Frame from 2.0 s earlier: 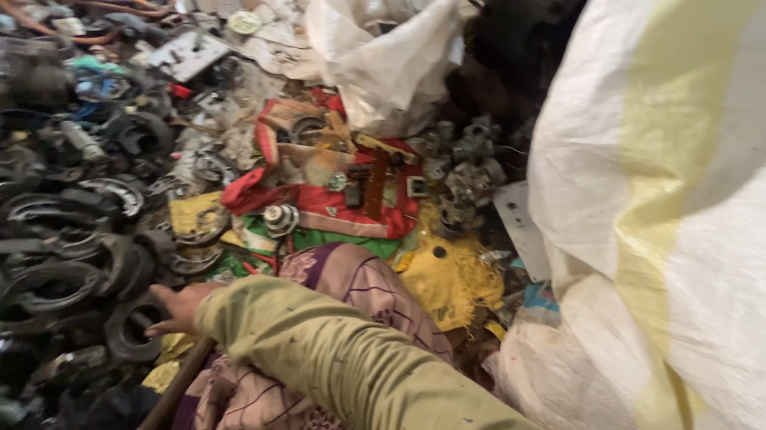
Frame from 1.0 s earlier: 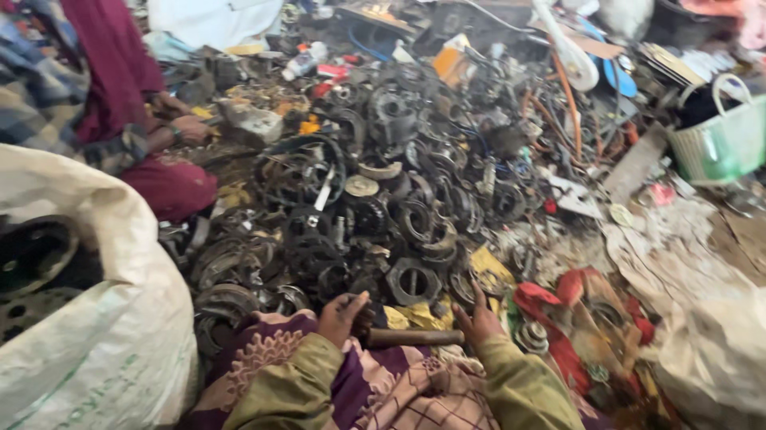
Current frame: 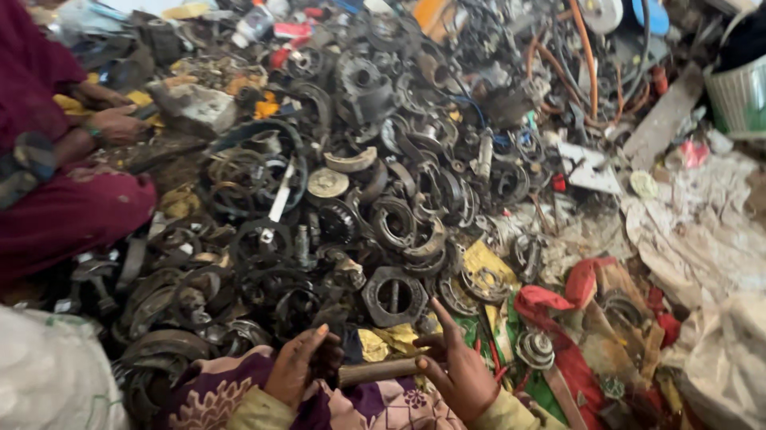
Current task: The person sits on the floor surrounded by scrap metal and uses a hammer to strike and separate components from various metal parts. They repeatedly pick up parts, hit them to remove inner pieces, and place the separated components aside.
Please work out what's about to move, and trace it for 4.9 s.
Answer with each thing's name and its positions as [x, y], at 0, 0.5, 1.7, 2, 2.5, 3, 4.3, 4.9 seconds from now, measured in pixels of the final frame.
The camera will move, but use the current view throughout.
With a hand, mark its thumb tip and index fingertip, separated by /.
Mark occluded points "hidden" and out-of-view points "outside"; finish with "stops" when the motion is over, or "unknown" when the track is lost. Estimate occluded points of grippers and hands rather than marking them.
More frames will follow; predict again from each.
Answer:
small round metal bushing: hidden hidden hidden hidden [473, 162] hidden hidden [452, 266]
left hand: [323, 336]/[335, 340] [383, 314]/[377, 310] [471, 176]/[477, 161] [469, 178]/[472, 160] [480, 169]/[477, 161] [478, 200]/[478, 177] [496, 223]/[505, 218] [437, 255]/[450, 261]
right hand: [421, 359]/[440, 302] [428, 367]/[451, 303] [444, 389]/[430, 350] [442, 390]/[432, 352] [438, 384]/[435, 340] [439, 370]/[442, 330] [449, 375]/[456, 347] [431, 367]/[441, 351]

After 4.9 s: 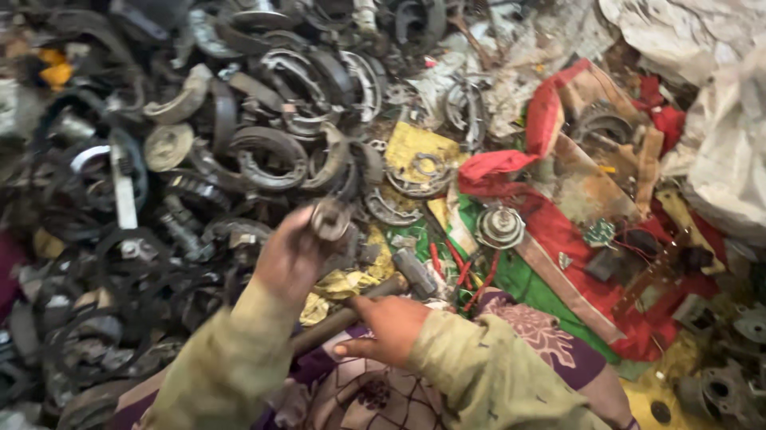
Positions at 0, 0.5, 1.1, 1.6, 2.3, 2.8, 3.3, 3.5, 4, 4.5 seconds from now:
small round metal bushing: [329, 220] [315, 312] [321, 327] [334, 325] [347, 329] [326, 325] [334, 314] [339, 313] [547, 184] [505, 208]
left hand: [303, 218]/[325, 214] [285, 313]/[308, 301] [292, 317]/[313, 317] [304, 320]/[330, 327] [302, 331]/[318, 364] [305, 317]/[326, 306] [315, 318]/[330, 297] [325, 312]/[338, 296] [332, 311]/[346, 307] [342, 312]/[357, 309]
right hand: [341, 353]/[361, 313] [354, 357]/[355, 314] [349, 353]/[333, 294] [356, 336]/[344, 316] [377, 310]/[366, 308] [352, 338]/[330, 321] [344, 337]/[328, 288] [341, 336]/[320, 295] [526, 206]/[537, 181] [517, 219]/[518, 189]

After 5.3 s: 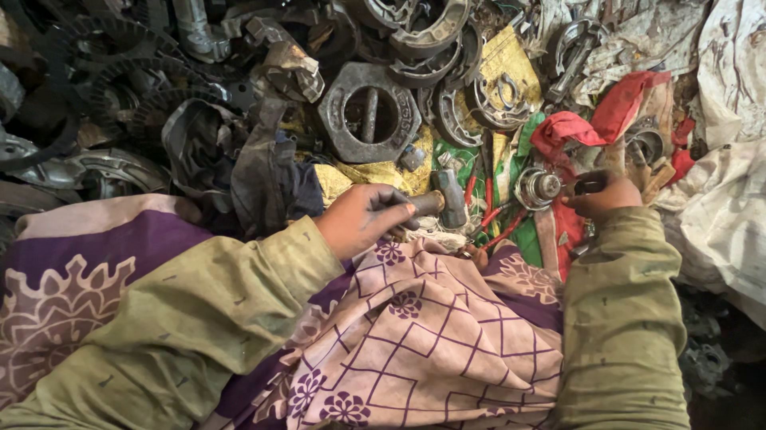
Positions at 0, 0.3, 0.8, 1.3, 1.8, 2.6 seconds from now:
small round metal bushing: [572, 189] [556, 187] [571, 180] [551, 182] [555, 187] [558, 182]
right hand: [566, 201]/[582, 185] [566, 202]/[574, 179] [567, 184]/[579, 174] [564, 199]/[572, 188] [552, 200]/[567, 198] [567, 197]/[581, 161]

